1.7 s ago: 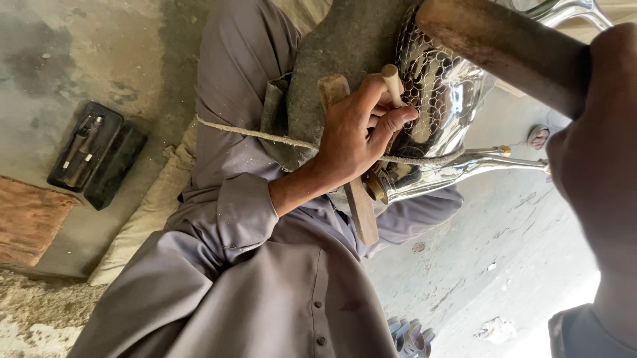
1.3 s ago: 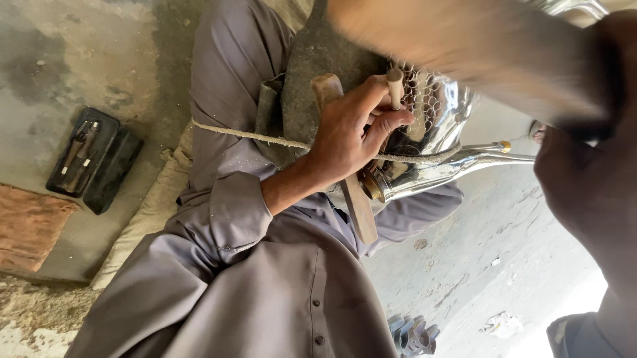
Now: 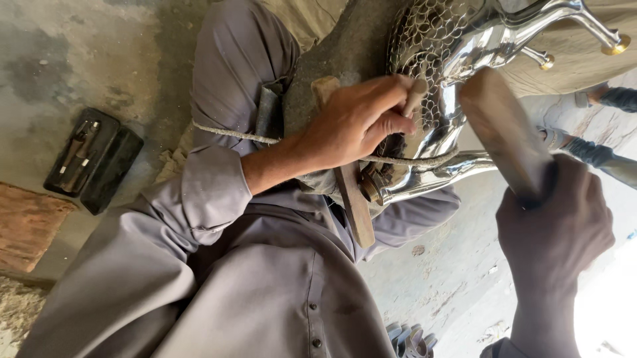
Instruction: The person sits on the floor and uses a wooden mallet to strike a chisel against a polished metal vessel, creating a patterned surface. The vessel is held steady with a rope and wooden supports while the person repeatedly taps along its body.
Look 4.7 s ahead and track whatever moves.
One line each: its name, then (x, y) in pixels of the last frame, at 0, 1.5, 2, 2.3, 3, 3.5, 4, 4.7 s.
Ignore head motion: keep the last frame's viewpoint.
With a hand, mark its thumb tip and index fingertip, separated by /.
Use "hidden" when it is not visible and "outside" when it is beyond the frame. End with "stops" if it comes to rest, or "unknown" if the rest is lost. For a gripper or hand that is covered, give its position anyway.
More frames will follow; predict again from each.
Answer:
wooden mallet: (518, 149) outside (628, 107) (543, 179) (533, 145) outside outside outside
small chisel: (413, 101) (370, 55) (428, 79) (446, 113) (429, 49) (426, 57) (408, 50) (381, 41)
left hand: (415, 126)/(415, 107) (395, 78)/(379, 69) (412, 100)/(439, 69) (429, 104)/(446, 106) (430, 85)/(428, 59) (431, 84)/(433, 53) (415, 57)/(405, 35) (409, 61)/(399, 47)
right hand: (531, 187)/(548, 185) (578, 13)/outside (587, 148)/outside (561, 176)/(600, 185) (545, 157)/(571, 159) (604, 84)/outside outside outside

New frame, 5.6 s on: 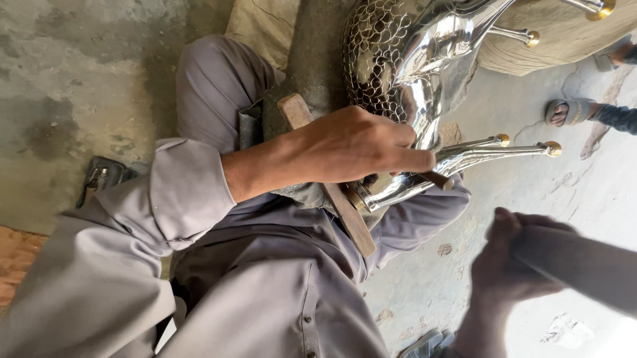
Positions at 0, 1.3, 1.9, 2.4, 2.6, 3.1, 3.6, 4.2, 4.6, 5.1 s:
wooden mallet: (577, 266) (433, 223) (439, 225) (477, 131) (495, 95) (422, 159) (491, 105) (511, 141) (510, 188) (508, 240)
small chisel: (430, 176) (309, 158) (335, 123) (373, 115) (377, 119) (373, 129) (368, 138) (404, 145) (426, 149) (429, 181)
left hand: (405, 147)/(418, 160) (328, 177)/(316, 164) (358, 135)/(342, 125) (391, 135)/(385, 112) (391, 143)/(386, 119) (377, 152)/(363, 141) (388, 148)/(378, 139) (406, 150)/(401, 126) (413, 155)/(434, 145) (411, 158)/(432, 166)
right hand: (497, 215)/(523, 227) (418, 210)/(417, 211) (417, 225)/(442, 219) (495, 132)/(507, 108) (561, 122)/(562, 94) (498, 132)/(480, 93) (552, 103)/(536, 65) (569, 171)/(583, 124) (540, 217)/(562, 190) (479, 221)/(500, 219)

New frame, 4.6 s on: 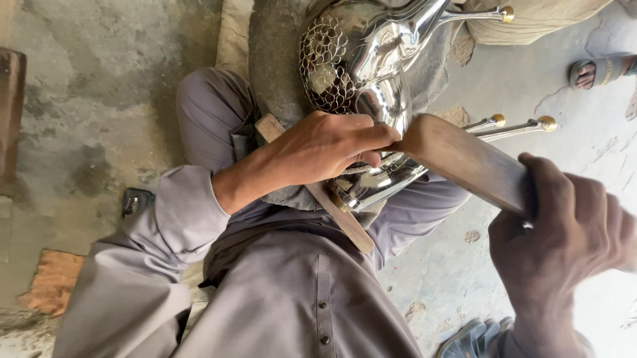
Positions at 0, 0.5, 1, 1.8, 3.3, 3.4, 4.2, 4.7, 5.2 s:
wooden mallet: (488, 174) (505, 228) (518, 195) (526, 110) (430, 218) (438, 211) (510, 234) (522, 201) (470, 164)
small chisel: (391, 146) (401, 178) (370, 104) (381, 116) (413, 173) (414, 177) (416, 171) (410, 146) (366, 84)
left hand: (381, 154)/(396, 142) (380, 157)/(401, 162) (380, 134)/(367, 116) (385, 140)/(387, 113) (393, 148)/(415, 158) (398, 151)/(420, 164) (396, 147)/(422, 161) (379, 127)/(420, 138) (377, 114)/(373, 99)
right hand: (527, 201)/(540, 170) (473, 210)/(492, 207) (511, 221)/(532, 206) (533, 152)/(549, 119) (427, 227)/(448, 214) (424, 225)/(450, 220) (456, 212)/(501, 215) (462, 193)/(499, 187) (474, 185)/(489, 164)

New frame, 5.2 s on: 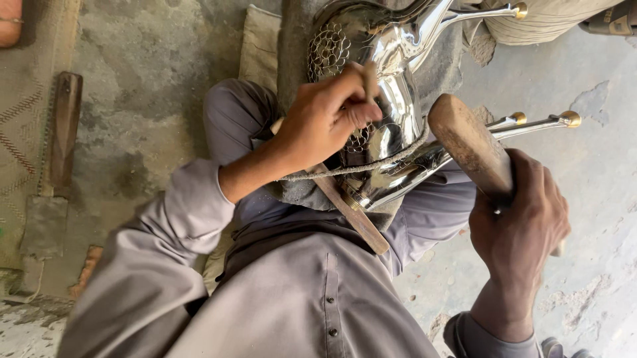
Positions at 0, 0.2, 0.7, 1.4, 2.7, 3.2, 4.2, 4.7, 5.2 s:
wooden mallet: (488, 164) (474, 152) (552, 58) (542, 113) (478, 204) (563, 172) (512, 45) (590, 193) (465, 247)
small chisel: (370, 85) (371, 94) (371, 102) (401, 111) (433, 153) (425, 126) (393, 90) (306, 85) (287, 181)
left hand: (383, 114)/(379, 98) (383, 118)/(374, 98) (387, 122)/(379, 103) (398, 136)/(404, 106) (404, 130)/(445, 142) (391, 114)/(430, 116) (399, 117)/(394, 94) (324, 103)/(312, 90) (297, 193)/(283, 179)
right hand: (493, 186)/(508, 163) (487, 165)/(496, 144) (526, 106)/(573, 60) (543, 153)/(566, 120) (478, 211)/(494, 198) (501, 185)/(540, 170) (566, 108)/(549, 63) (525, 199)/(565, 189) (447, 238)/(458, 230)

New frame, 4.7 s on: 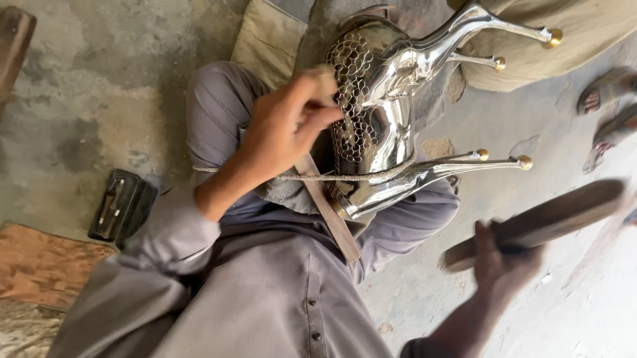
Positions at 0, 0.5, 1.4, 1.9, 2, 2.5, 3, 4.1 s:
wooden mallet: (532, 227) (424, 263) (415, 330) (417, 286) (416, 276) (413, 196) (431, 259) (395, 222)
small chisel: (326, 87) (275, 178) (342, 187) (335, 212) (327, 197) (255, 112) (233, 165) (336, 199)
polished metal deer-shaped vessel: (373, 117) (373, 117) (382, 117) (372, 127) (374, 129) (359, 103) (357, 96) (368, 113)
light-colored rope: (309, 178) (309, 178) (309, 178) (309, 178) (309, 178) (332, 120) (313, 122) (313, 122)
left hand: (340, 109)/(332, 93) (282, 192)/(271, 176) (338, 200)/(335, 185) (333, 219)/(328, 208) (324, 208)/(321, 196) (273, 130)/(270, 119) (255, 174)/(240, 157) (338, 195)/(332, 189)
right hand: (482, 226)/(513, 221) (410, 253)/(419, 246) (394, 317)/(406, 310) (398, 276)/(409, 273) (396, 266)/(408, 261) (380, 199)/(391, 179) (401, 261)/(413, 248) (363, 232)/(382, 230)

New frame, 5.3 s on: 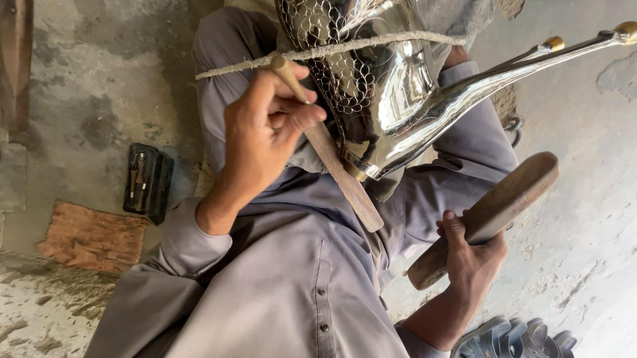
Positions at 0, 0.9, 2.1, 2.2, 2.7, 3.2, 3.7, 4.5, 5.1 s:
wooden mallet: (485, 219) (470, 103) (372, 174) (413, 124) (546, 86) (535, 156) (551, 256) (633, 195) (592, 87)
small chisel: (293, 83) (324, 132) hidden hidden (397, 105) (447, 143) (443, 184) (431, 119) (406, 116)
left hand: (321, 108)/(304, 78) (355, 130)/(333, 123) (374, 138)/(359, 132) (377, 137)/(362, 133) (400, 132)/(395, 99) (420, 122)/(432, 131) (416, 156)/(439, 158) (406, 132)/(426, 114) (403, 144)/(404, 111)
right hand: (448, 212)/(467, 214) (547, 161)/(570, 128) (475, 152)/(437, 80) (522, 126)/(471, 55) (624, 148)/(614, 95) (567, 201)/(602, 164) (512, 210)/(553, 215) (586, 207)/(611, 180) (599, 166)/(597, 140)

